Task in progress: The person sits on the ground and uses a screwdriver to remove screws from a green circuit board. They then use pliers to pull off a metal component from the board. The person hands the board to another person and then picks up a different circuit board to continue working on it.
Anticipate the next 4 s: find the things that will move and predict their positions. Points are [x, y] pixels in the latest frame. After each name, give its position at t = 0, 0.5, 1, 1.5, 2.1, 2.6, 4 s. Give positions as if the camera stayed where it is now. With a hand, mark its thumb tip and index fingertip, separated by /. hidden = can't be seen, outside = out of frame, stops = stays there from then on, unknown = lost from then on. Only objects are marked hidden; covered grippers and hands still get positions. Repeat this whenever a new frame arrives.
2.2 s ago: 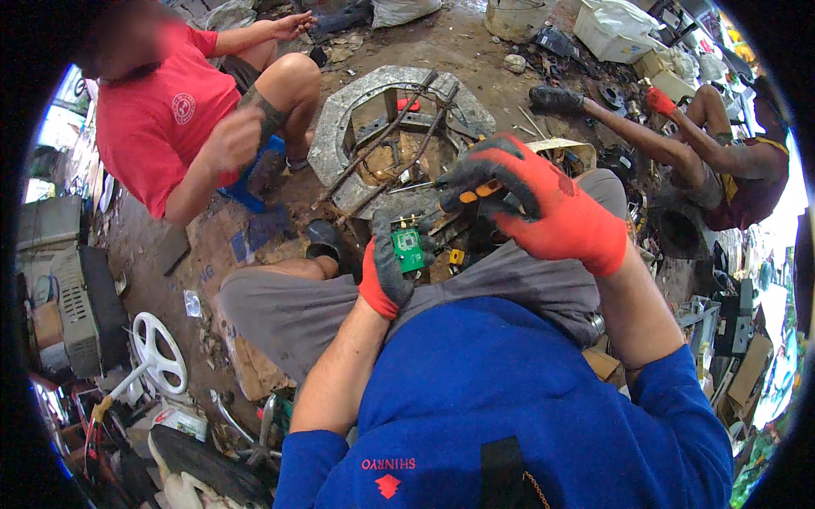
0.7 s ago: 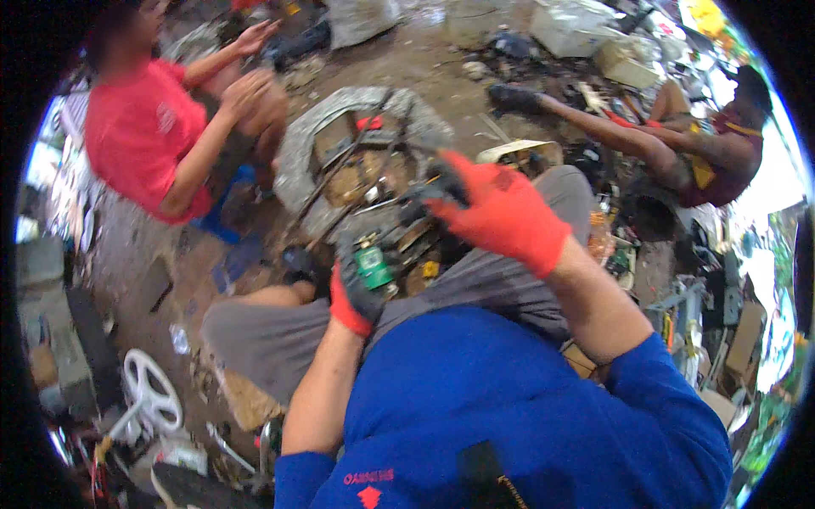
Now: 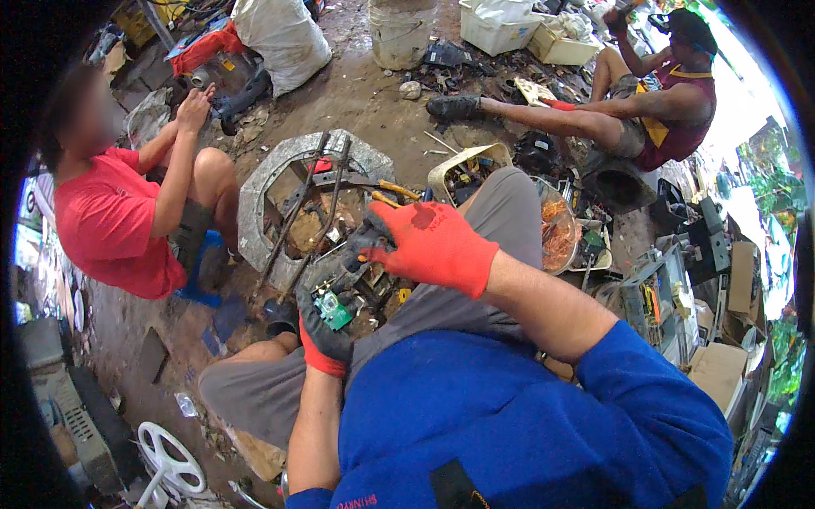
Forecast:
black and orange screwdriver: [360, 258] [360, 251] [361, 259] [387, 267] [386, 263] [392, 263] [374, 267]
right hand: [372, 258]/[371, 212] [378, 258]/[369, 199] [377, 261]/[369, 213] [417, 276]/[414, 229] [429, 265]/[414, 230] [438, 266]/[425, 240] [425, 278]/[405, 241]

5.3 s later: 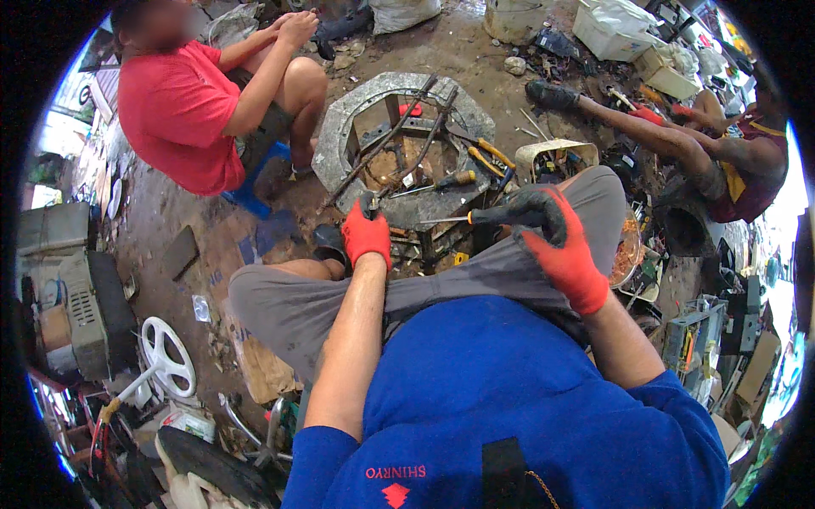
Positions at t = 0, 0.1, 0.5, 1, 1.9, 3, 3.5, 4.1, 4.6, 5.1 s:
green circuit board: [373, 207] [372, 205] [361, 209] [401, 239] [398, 241] [405, 234] [411, 235] hidden hidden hidden
black and orange screwdriver: [481, 218] [482, 218] [489, 214] [464, 219] [453, 226] [466, 227] [475, 225] [472, 229] [453, 223] [446, 224]
left hand: [378, 211]/[367, 197] [381, 209]/[365, 195] [369, 208]/[358, 197] [400, 217]/[397, 193] [401, 219]/[401, 201] [408, 232]/[390, 211] [417, 231]/[400, 212] stops
right hand: [521, 234]/[525, 196] [521, 237]/[523, 195] [531, 235]/[529, 202] [512, 250]/[514, 207] [497, 256]/[492, 218] [510, 231]/[492, 210] [508, 231]/[488, 189] [491, 243]/[478, 200] [467, 238]/[458, 212] [452, 233]/[450, 213]

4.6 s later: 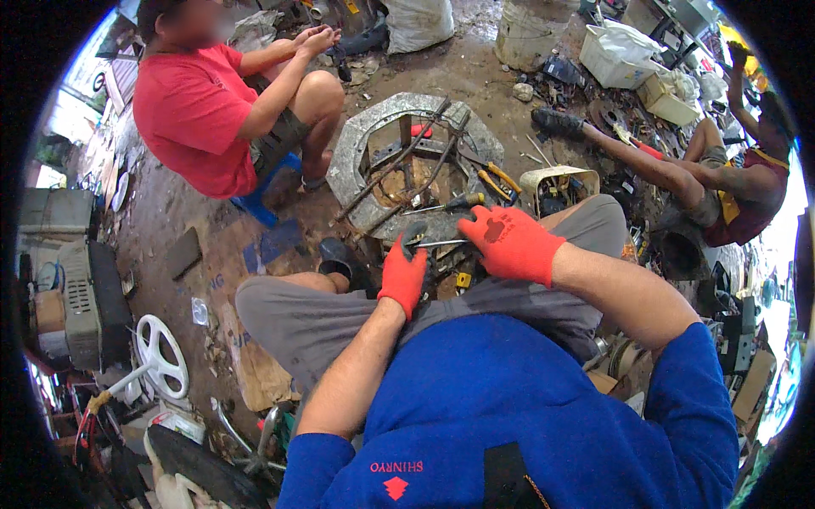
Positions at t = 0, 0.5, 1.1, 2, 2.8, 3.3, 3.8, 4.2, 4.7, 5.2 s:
black and orange screwdriver: [463, 242] [456, 243] [474, 241] [496, 231] [500, 228] [502, 228] [503, 229] [502, 231] [485, 251] [466, 249]
left hand: [420, 247]/[414, 228] [423, 245]/[415, 228] [422, 246]/[413, 228] [425, 246]/[414, 228] [410, 243]/[433, 229] [422, 241]/[437, 236] [427, 246]/[438, 237] [411, 238]/[412, 223] [415, 233]/[413, 212] [416, 240]/[412, 221]
right hand: [476, 257]/[469, 231] [462, 251]/[460, 232] [452, 246]/[448, 238] [443, 253]/[434, 241] [446, 254]/[434, 210] [446, 248]/[442, 209] [443, 250]/[436, 217] [484, 204]/[481, 193] [492, 269]/[479, 231] [485, 276]/[467, 239]

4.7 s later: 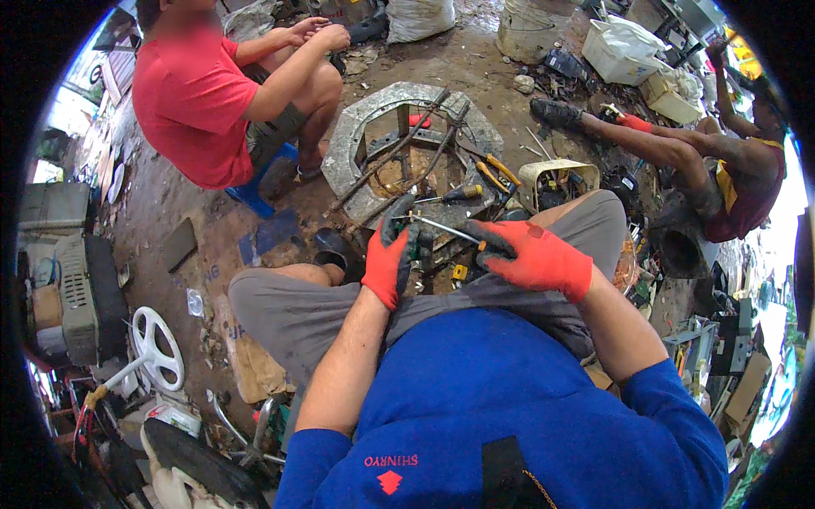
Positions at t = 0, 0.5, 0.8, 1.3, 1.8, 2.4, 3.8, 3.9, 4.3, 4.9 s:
black and orange screwdriver: [483, 246] [463, 243] [462, 244] [466, 240] [460, 232] [467, 235] [459, 233] [458, 235] [461, 236] [454, 229]
left hand: [411, 225]/[409, 204] [412, 232]/[408, 212] [410, 233]/[405, 211] [412, 238]/[401, 211] [403, 238]/[393, 211] [409, 238]/[399, 210] [409, 229]/[412, 208] [409, 229]/[414, 207] [412, 228]/[418, 217] [425, 238]/[422, 227]
right hand: [489, 264]/[476, 224] [482, 270]/[464, 232] [480, 270]/[463, 233] [473, 258]/[473, 233] [455, 242]/[458, 223] [449, 243]/[450, 229] [452, 241]/[450, 211] [450, 243]/[447, 215] [451, 241]/[448, 216] [444, 238]/[441, 201]

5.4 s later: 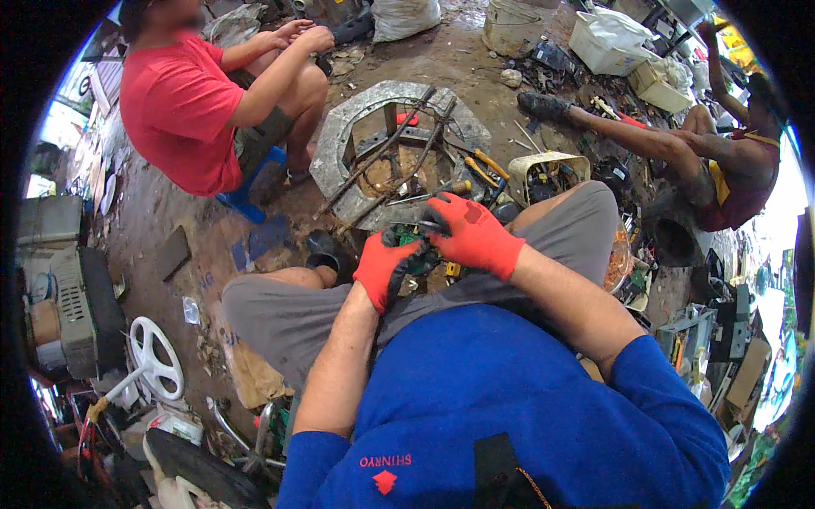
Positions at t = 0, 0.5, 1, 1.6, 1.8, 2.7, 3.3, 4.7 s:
green circuit board: [405, 237] [404, 239] [400, 235] [387, 234] [382, 235] [392, 230] [375, 230] [394, 211]
black and orange screwdriver: [438, 227] [464, 224] [481, 239] [493, 219] [519, 182] [499, 199] [471, 216] [465, 243]
small silver metal bracket: hidden [438, 227] [419, 196] [437, 169] [493, 128] [474, 127] stops
left hand: [418, 243]/[418, 232] [418, 249]/[413, 227] [410, 241]/[407, 224] [393, 225]/[394, 213] [385, 225]/[387, 213] [393, 223]/[395, 208] [379, 227]/[377, 219] [386, 214]/[395, 191]
right hand: [430, 235]/[425, 204] [447, 242]/[432, 213] [448, 212]/[440, 201] [466, 167]/[457, 162] [490, 125]/[489, 128] [462, 146]/[465, 136] [428, 197]/[425, 181] [414, 217]/[408, 224]

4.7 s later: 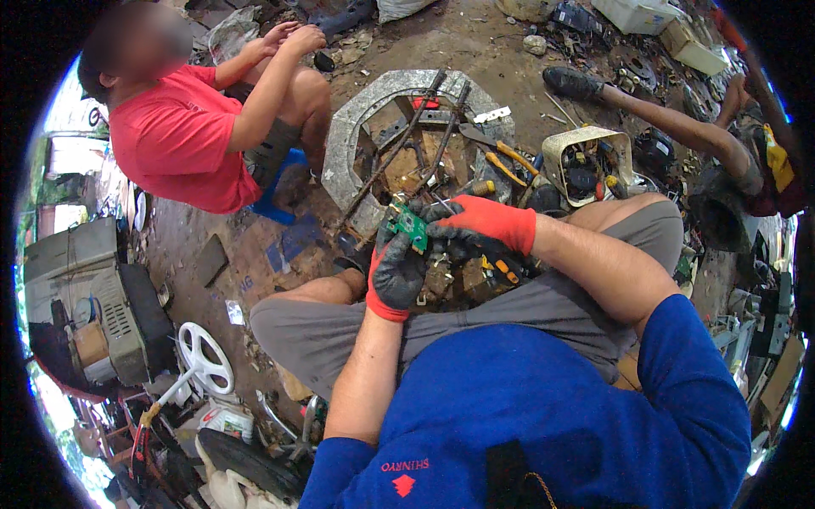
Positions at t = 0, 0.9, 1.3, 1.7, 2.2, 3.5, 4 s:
green circuit board: [409, 228] [402, 220] [391, 209] [379, 207] [379, 205] [396, 230] [400, 230]
black and orange screwdriver: [489, 255] [493, 255] [489, 252] [476, 209] [478, 210] [470, 214] [468, 223]
left hand: [399, 234]/[409, 203] [413, 237]/[383, 217] [402, 223]/[369, 211] [389, 220]/[366, 209] [388, 219]/[369, 205] [352, 225]/[374, 204] [356, 222]/[383, 204]
right hand: [432, 230]/[428, 236] [450, 234]/[435, 226] [479, 262]/[470, 255] [477, 228]/[465, 209] [479, 225]/[473, 210] [471, 233]/[466, 205] [480, 241]/[464, 213]

